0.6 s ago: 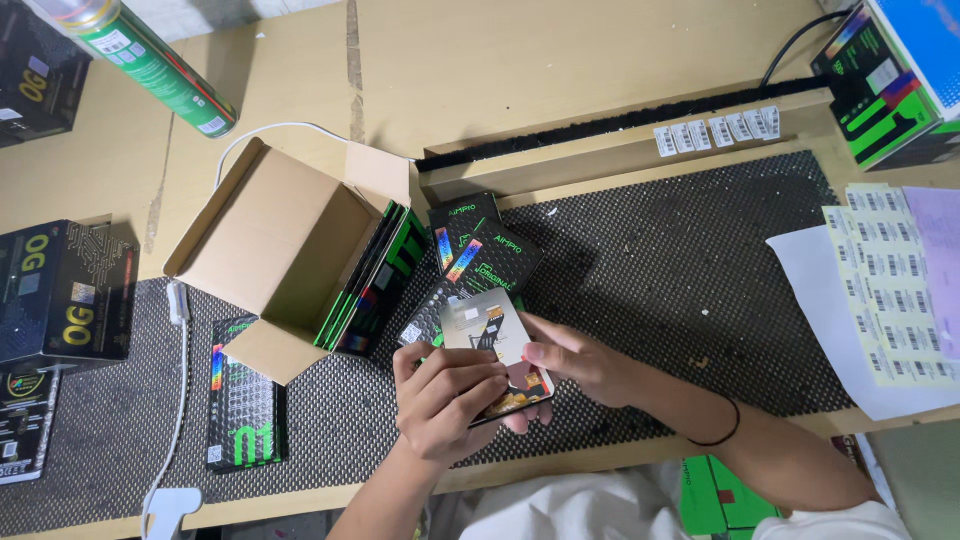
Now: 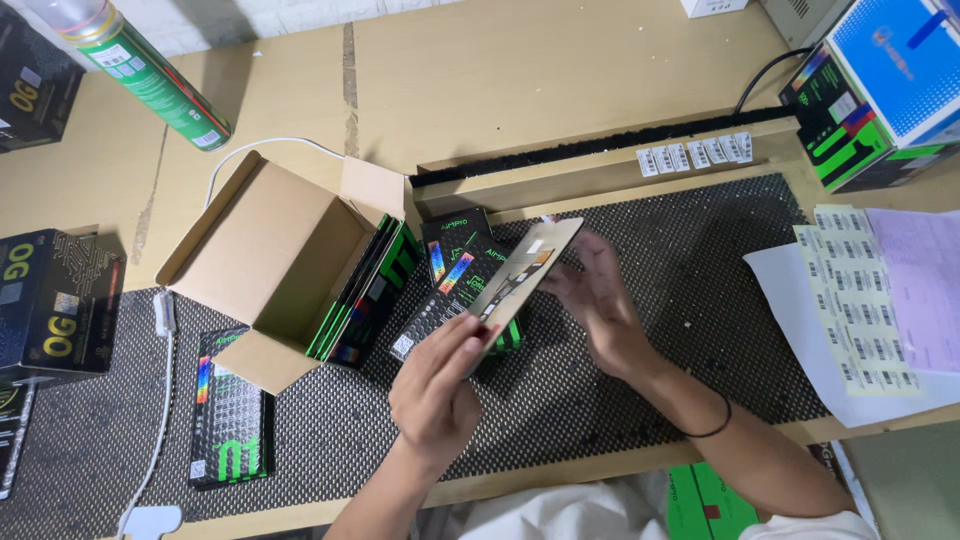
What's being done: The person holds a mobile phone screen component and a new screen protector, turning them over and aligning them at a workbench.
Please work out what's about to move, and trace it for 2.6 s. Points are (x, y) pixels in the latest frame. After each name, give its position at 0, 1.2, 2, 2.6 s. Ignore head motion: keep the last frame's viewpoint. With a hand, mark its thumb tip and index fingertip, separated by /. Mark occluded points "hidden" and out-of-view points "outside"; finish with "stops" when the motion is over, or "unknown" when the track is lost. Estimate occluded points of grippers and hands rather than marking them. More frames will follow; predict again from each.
phone screen with black front and metal back: (522, 278) (526, 283) (447, 255) (465, 263)
clear protective film with green logo: hidden (522, 298) (555, 327) (562, 338)
left hand: (460, 363)/(478, 341) (527, 350)/(507, 316) (492, 334)/(442, 293) (496, 346)/(467, 318)
right hand: (567, 296)/(569, 236) (562, 296)/(565, 293) (663, 294)/(663, 295) (672, 307)/(663, 296)

